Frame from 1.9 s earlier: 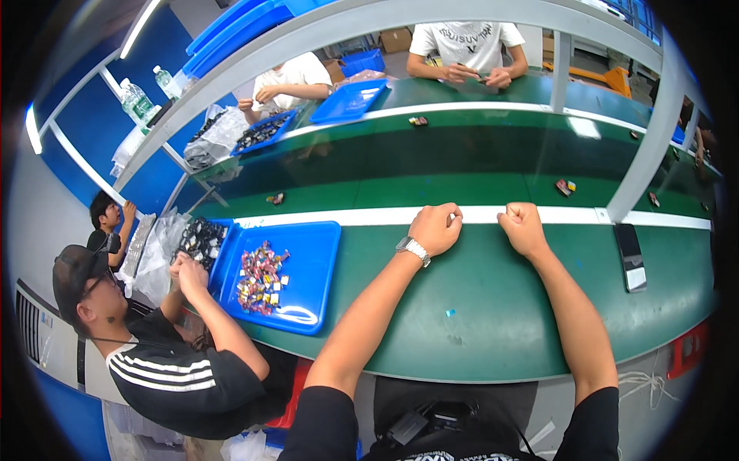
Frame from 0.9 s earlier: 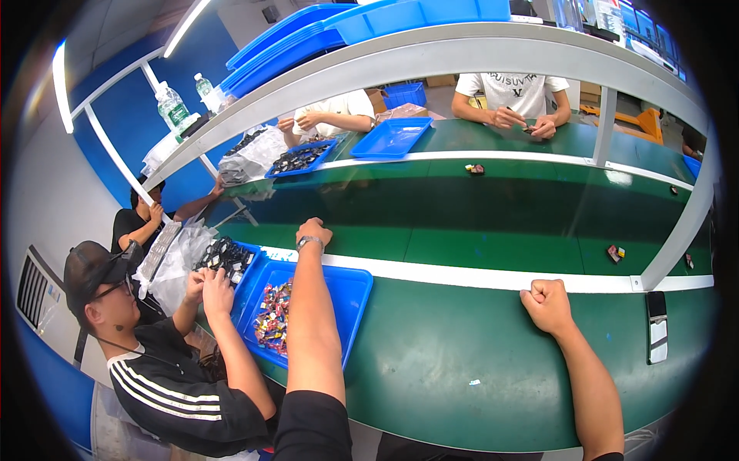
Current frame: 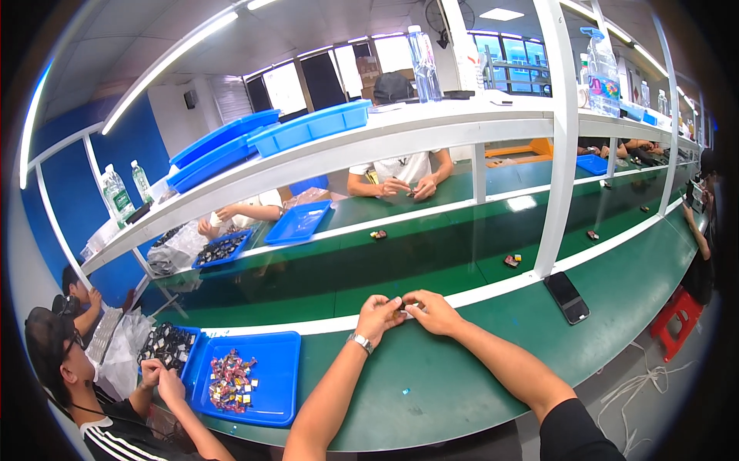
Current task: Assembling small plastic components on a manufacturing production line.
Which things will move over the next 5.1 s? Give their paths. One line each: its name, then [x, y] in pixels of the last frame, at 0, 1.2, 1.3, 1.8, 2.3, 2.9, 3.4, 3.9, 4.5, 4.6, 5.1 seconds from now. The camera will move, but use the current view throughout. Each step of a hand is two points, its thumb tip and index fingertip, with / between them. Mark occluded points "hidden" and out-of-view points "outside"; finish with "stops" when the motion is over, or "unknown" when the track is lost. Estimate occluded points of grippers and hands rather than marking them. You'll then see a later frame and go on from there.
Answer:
small black plastic component with wires: [402, 307] [409, 290] [410, 290] [410, 290] [408, 292] [413, 291] [413, 289] stops

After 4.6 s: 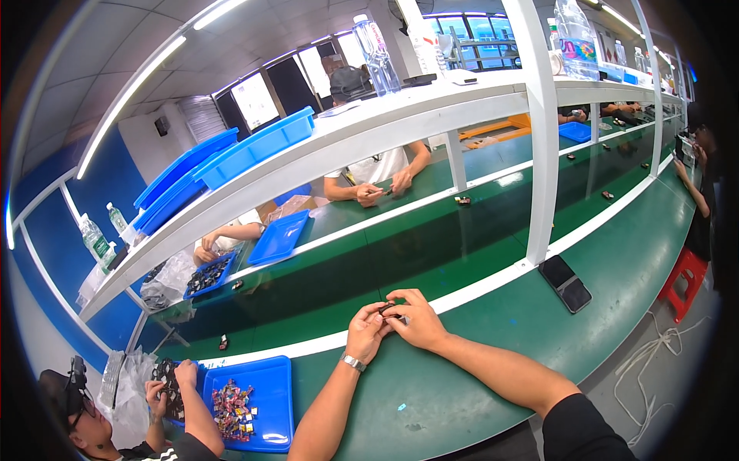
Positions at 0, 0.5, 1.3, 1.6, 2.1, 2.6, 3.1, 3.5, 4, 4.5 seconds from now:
small black plastic component with wires: [388, 310] [387, 308] [381, 319] [383, 315] [387, 314] [387, 314] [386, 313] [389, 319] [397, 314] [426, 285]
left hand: [381, 315]/[382, 305] [381, 313]/[381, 301] [384, 315]/[385, 304] [384, 310]/[385, 301] [384, 309]/[385, 302] [387, 314]/[387, 301] [388, 313]/[388, 302] [386, 309]/[387, 303] [394, 309]/[392, 301] [323, 294]/[317, 287]
right hand: [390, 319]/[387, 314] [391, 319]/[385, 312] [392, 316]/[392, 310] [392, 313]/[392, 307] [394, 308]/[394, 300] [396, 311]/[396, 307] [395, 313]/[398, 309] [394, 312]/[395, 305] [411, 301]/[411, 292] [439, 275]/[443, 265]

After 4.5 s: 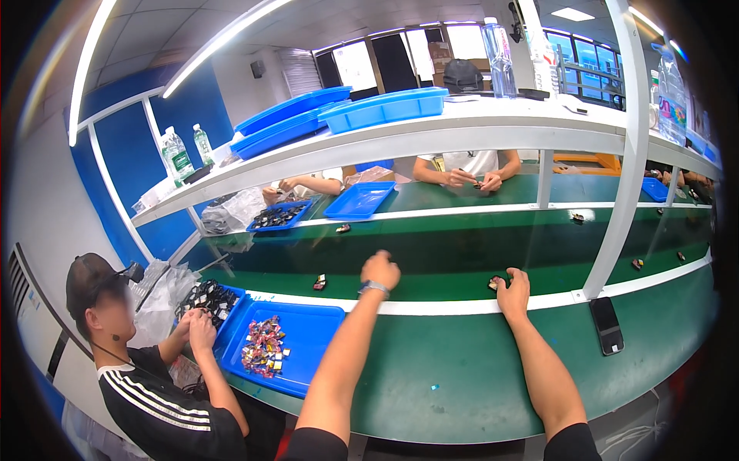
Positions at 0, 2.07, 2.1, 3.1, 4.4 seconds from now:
small black plastic component with wires: [493, 284] [560, 270] stops
small black plastic component with wires: [320, 282] [444, 304] [445, 304] [449, 301] [454, 301]
left hand: [391, 264]/[386, 257] [453, 308]/[459, 291] [453, 307]/[459, 291] [453, 303]/[460, 290] [451, 306]/[455, 295]
right hand: [501, 281]/[507, 274] [461, 309]/[460, 297] [461, 308]/[459, 297] [462, 311]/[463, 305] [460, 311]/[460, 308]

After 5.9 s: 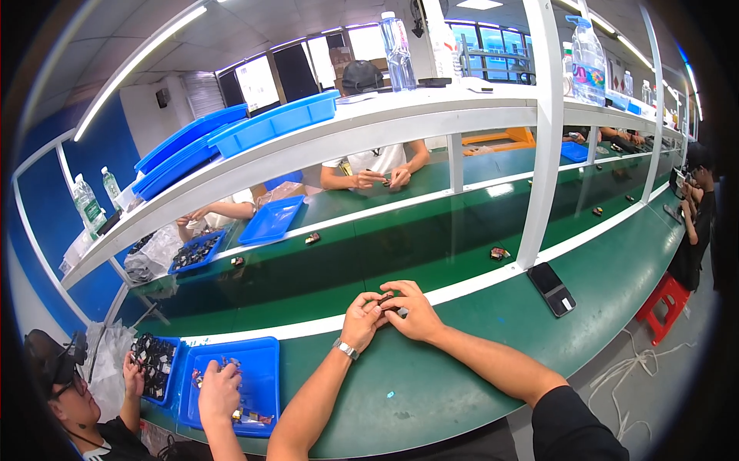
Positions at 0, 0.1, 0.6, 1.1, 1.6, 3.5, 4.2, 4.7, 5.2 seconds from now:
left hand: [380, 307]/[380, 298] [379, 305]/[379, 296] [379, 306]/[379, 296] [365, 309]/[363, 295] [368, 304]/[363, 293] [329, 310]/[329, 304] [379, 311]/[381, 299] unknown
right hand: [388, 313]/[384, 308] [388, 314]/[383, 308] [391, 310]/[389, 304] [375, 315]/[376, 311] [371, 307]/[373, 300] [365, 311]/[366, 306] [388, 316]/[384, 308] [357, 309]/[357, 308] [354, 308]/[352, 307]

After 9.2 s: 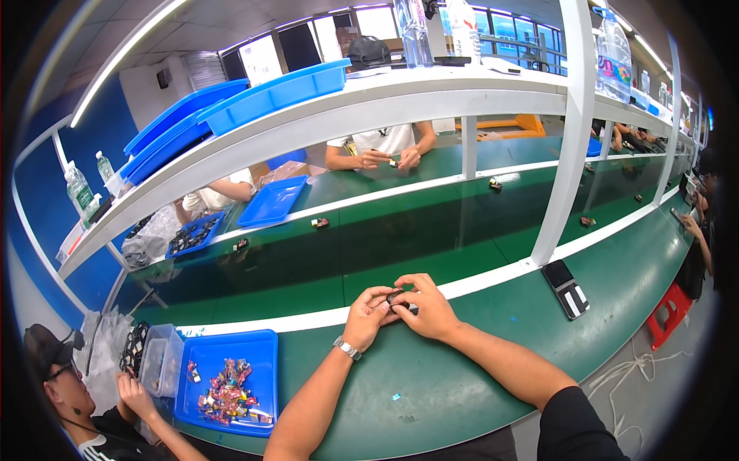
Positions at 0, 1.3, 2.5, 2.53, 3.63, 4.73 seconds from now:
small black plastic component with wires: [395, 298] [392, 300] [387, 305] [387, 304] [390, 298] [409, 311]
left hand: [389, 302]/[391, 290] [384, 302]/[386, 292] [383, 306]/[384, 296] [382, 305]/[384, 295] [382, 301]/[383, 291] [403, 312]/[404, 310]

